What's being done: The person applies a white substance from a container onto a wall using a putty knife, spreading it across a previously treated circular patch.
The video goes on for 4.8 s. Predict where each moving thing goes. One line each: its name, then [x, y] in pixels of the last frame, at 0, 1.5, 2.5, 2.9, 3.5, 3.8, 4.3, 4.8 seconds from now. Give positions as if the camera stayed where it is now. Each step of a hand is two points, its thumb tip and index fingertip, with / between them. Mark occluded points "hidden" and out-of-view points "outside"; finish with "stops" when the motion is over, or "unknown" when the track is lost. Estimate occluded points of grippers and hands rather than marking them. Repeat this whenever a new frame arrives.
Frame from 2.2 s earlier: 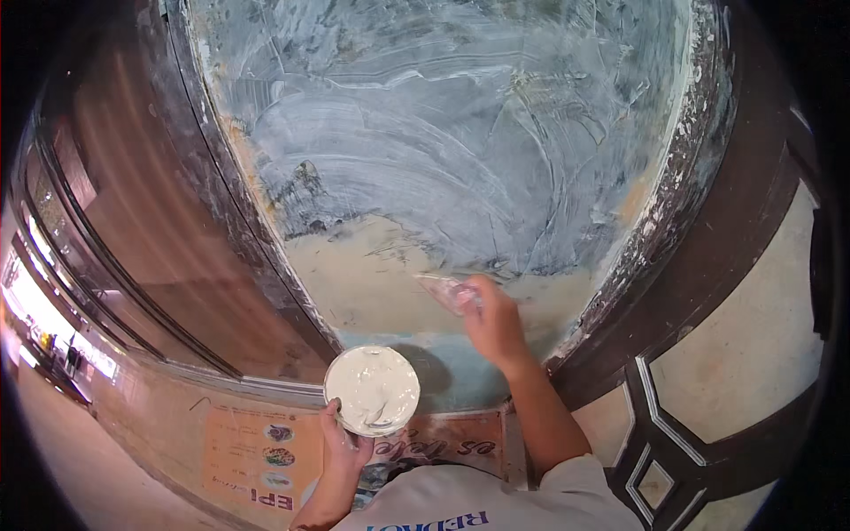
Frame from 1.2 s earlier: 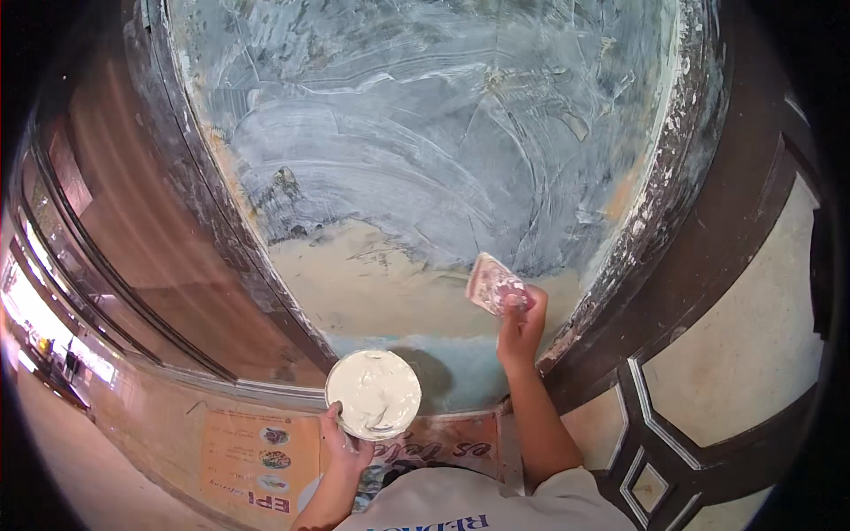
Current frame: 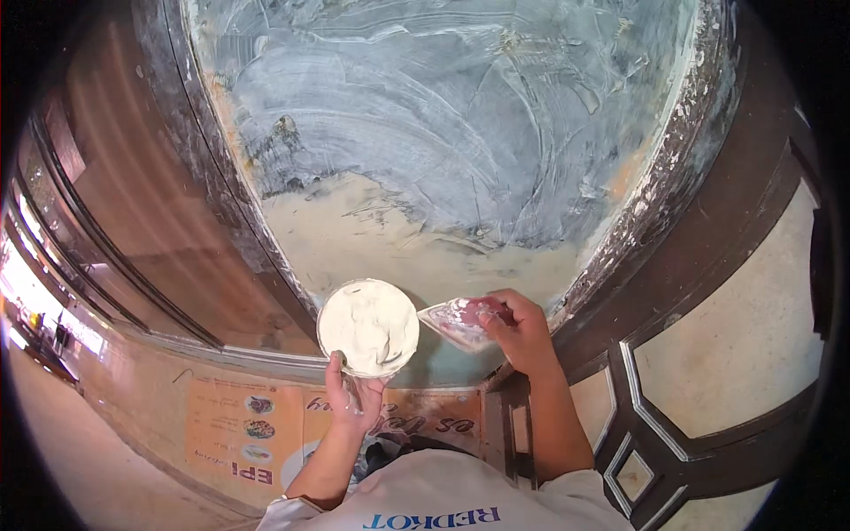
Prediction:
round container of white putty: [368, 328] [294, 325] [338, 338] [353, 340] [365, 348] [367, 355] [360, 352] [358, 342]
red putty knife: [464, 320] [337, 326] [391, 329] [396, 317] [385, 311] [378, 320] [340, 350] [367, 315]
left hand: [332, 352]/[354, 326] [294, 372]/[294, 339] [321, 382]/[318, 358] [341, 381]/[342, 357] [328, 358]/[340, 342] [325, 352]/[342, 341] [323, 342]/[345, 334] [316, 339]/[336, 331]
right hand: [484, 318]/[480, 300] [359, 316]/[353, 282] [412, 307]/[404, 275] [412, 304]/[411, 270] [393, 330]/[385, 312] [380, 338]/[370, 323] [355, 358]/[340, 346] [376, 330]/[372, 319]

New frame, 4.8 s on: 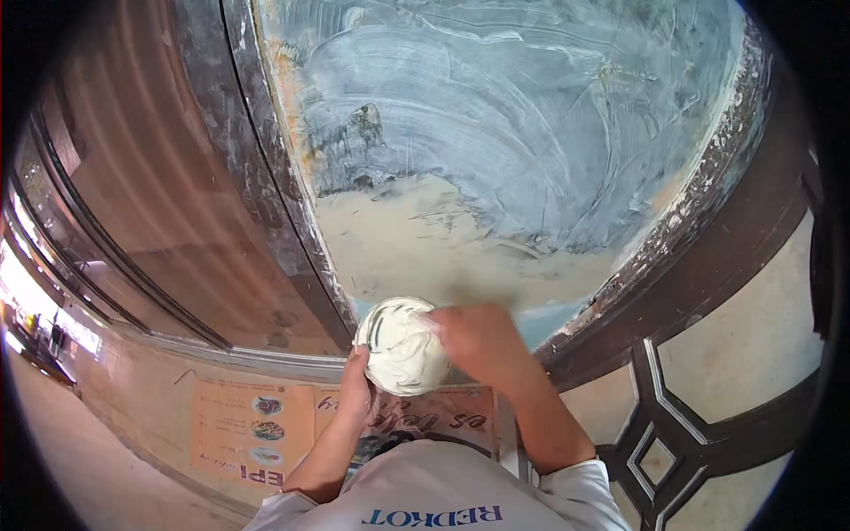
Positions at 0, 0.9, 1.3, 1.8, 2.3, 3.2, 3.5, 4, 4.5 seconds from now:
round container of white putty: [402, 346] [382, 336] [386, 340] [393, 342] [395, 351] [412, 375] [414, 363] [441, 356] [421, 356]
red putty knife: [428, 321] [440, 314] [460, 305] [449, 315] [463, 313] [486, 342] [510, 339] [506, 334] [467, 338]
left hand: [360, 346]/[377, 336] [336, 340]/[358, 324] [338, 345]/[361, 330] [346, 347]/[368, 331] [349, 354]/[372, 339] [361, 373]/[386, 357] [366, 372]/[387, 356] [397, 368]/[414, 352] [377, 362]/[400, 346]
right hand: [438, 336]/[432, 326] [453, 348]/[440, 330] [475, 334]/[467, 316] [468, 327]/[466, 313] [477, 341]/[471, 324] [491, 330]/[487, 305] [521, 328]/[523, 296] [505, 326]/[507, 288] [465, 326]/[466, 287]

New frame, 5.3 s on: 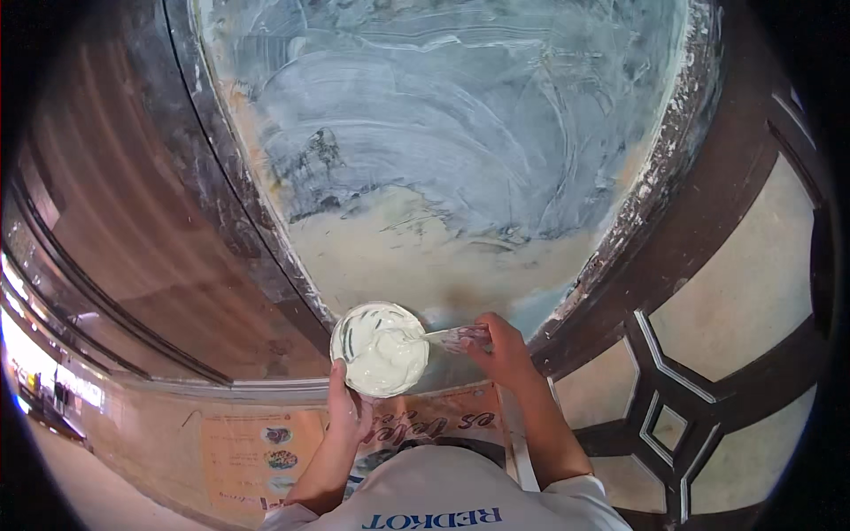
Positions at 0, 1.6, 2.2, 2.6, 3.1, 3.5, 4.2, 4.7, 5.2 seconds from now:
round container of white putty: [380, 349] [402, 369] [406, 374] [419, 371] [439, 370] [441, 375] [454, 368] [443, 371] [419, 358]
red putty knife: [458, 339] [505, 273] [554, 268] [551, 266] [524, 281] [512, 296] [523, 283] [537, 300] [489, 331]
left hand: [335, 359]/[355, 344] [359, 376]/[378, 362] [362, 379]/[380, 366] [377, 380]/[392, 365] [397, 380]/[412, 365] [400, 384]/[414, 369] [415, 375]/[428, 362] [404, 379]/[419, 365] [379, 375]/[394, 357]
right hand: [466, 342]/[477, 327] [511, 275]/[521, 273] [556, 269]/[565, 270] [557, 267]/[563, 267] [532, 283]/[541, 276] [522, 295]/[531, 287] [533, 283]/[541, 277] [552, 301]/[551, 298] [486, 315]/[489, 279]

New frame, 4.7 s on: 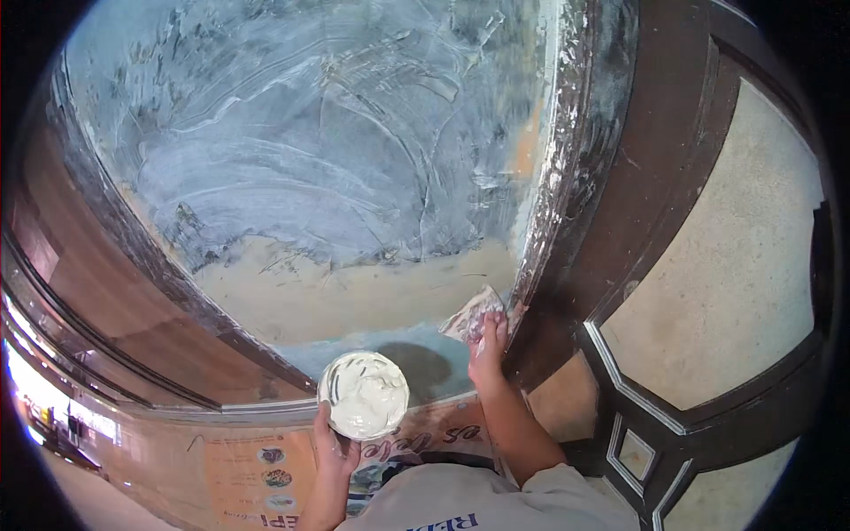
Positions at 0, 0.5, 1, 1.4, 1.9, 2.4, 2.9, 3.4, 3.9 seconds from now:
round container of white putty: [364, 396] [336, 384] [292, 387] [266, 382] [255, 386] [238, 391] stops
red putty knife: [474, 316] [390, 358] [321, 361] [323, 361] [331, 323] [252, 270] [262, 272] [243, 293] [288, 270]
left hand: [321, 404]/[342, 390] [295, 400]/[316, 383] [255, 400]/[276, 383] [231, 393]/[252, 378] [223, 391]/[242, 376] [208, 398]/[228, 384] stops
right hand: [490, 316]/[492, 312] [383, 342]/[387, 305] [320, 347]/[320, 315] [335, 363]/[338, 347] [331, 318]/[352, 310] [251, 270]/[270, 255] [259, 277]/[279, 262] [253, 290]/[267, 267] [287, 269]/[309, 254]

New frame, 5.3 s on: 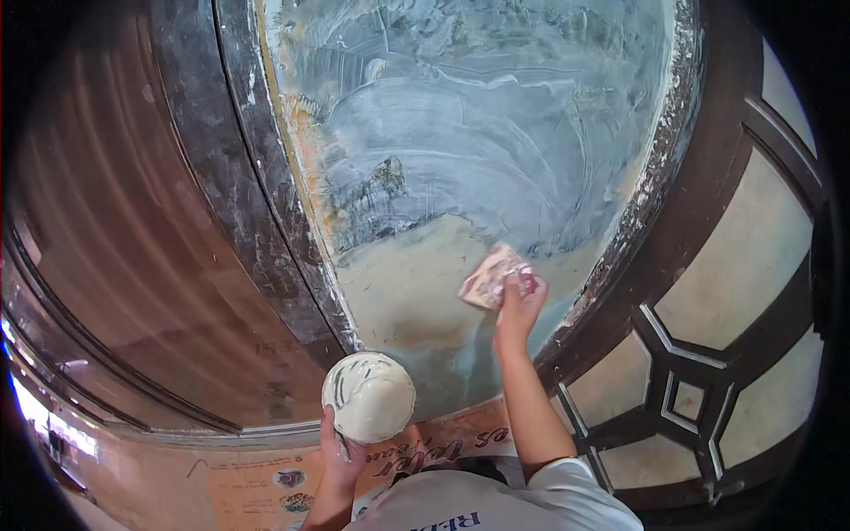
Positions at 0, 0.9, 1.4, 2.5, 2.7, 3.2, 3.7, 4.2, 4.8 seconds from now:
round container of white putty: [368, 397] [444, 369] [471, 366] [358, 382] [343, 386] [323, 387] [311, 391] stops
red putty knife: [494, 277] [505, 341] [524, 322] [400, 273] [371, 269] [388, 269] [406, 263] [376, 282] [450, 258]
left hand: [326, 406]/[346, 388] [405, 385]/[416, 367] [437, 385]/[444, 368] [315, 401]/[331, 378] [299, 401]/[318, 380] [279, 397]/[300, 379] [270, 399]/[293, 380] stops
right hand: [511, 277]/[521, 274] [501, 321]/[499, 302] [524, 309]/[523, 289] [409, 276]/[419, 242] [384, 271]/[397, 237] [388, 274]/[415, 254] [409, 263]/[440, 247] [393, 276]/[416, 255] [449, 260]/[476, 245]

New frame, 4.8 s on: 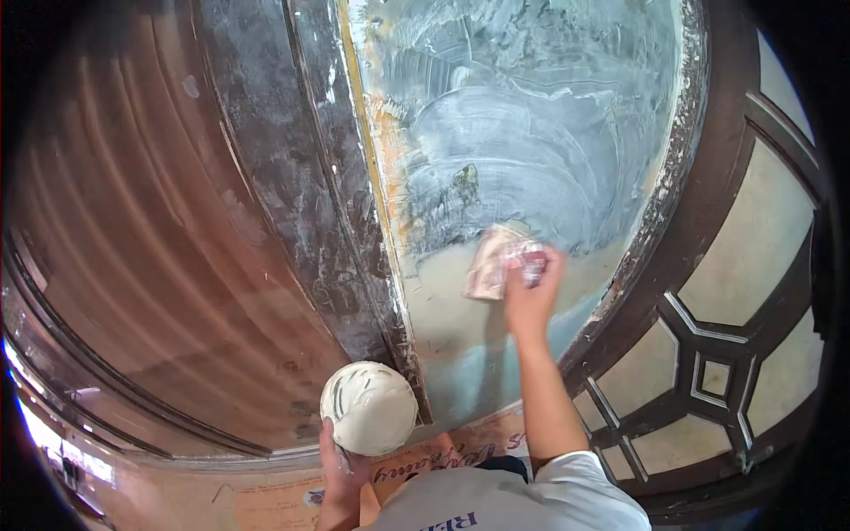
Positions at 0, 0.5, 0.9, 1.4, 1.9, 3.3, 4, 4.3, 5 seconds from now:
round container of white putty: [368, 408] [380, 408] [398, 403] [414, 406] [430, 406] [412, 409] [443, 401] [461, 392] [533, 354]
red putty knife: [502, 263] [533, 257] [471, 283] [539, 298] [498, 336] [539, 303] [483, 304] [549, 310] [579, 311]
left hand: [324, 420]/[345, 399] [335, 417]/[358, 398] [351, 413]/[373, 393] [368, 416]/[387, 395] [386, 420]/[402, 399] [370, 420]/[387, 402] [403, 412]/[416, 395] [423, 405]/[435, 388] [500, 368]/[508, 354]
right hand: [502, 265]/[525, 248] [541, 256]/[559, 247] [491, 279]/[513, 257] [553, 294]/[563, 290] [503, 326]/[507, 308] [549, 302]/[553, 300] [496, 305]/[505, 294] [565, 308]/[564, 306] [594, 326]/[590, 314]

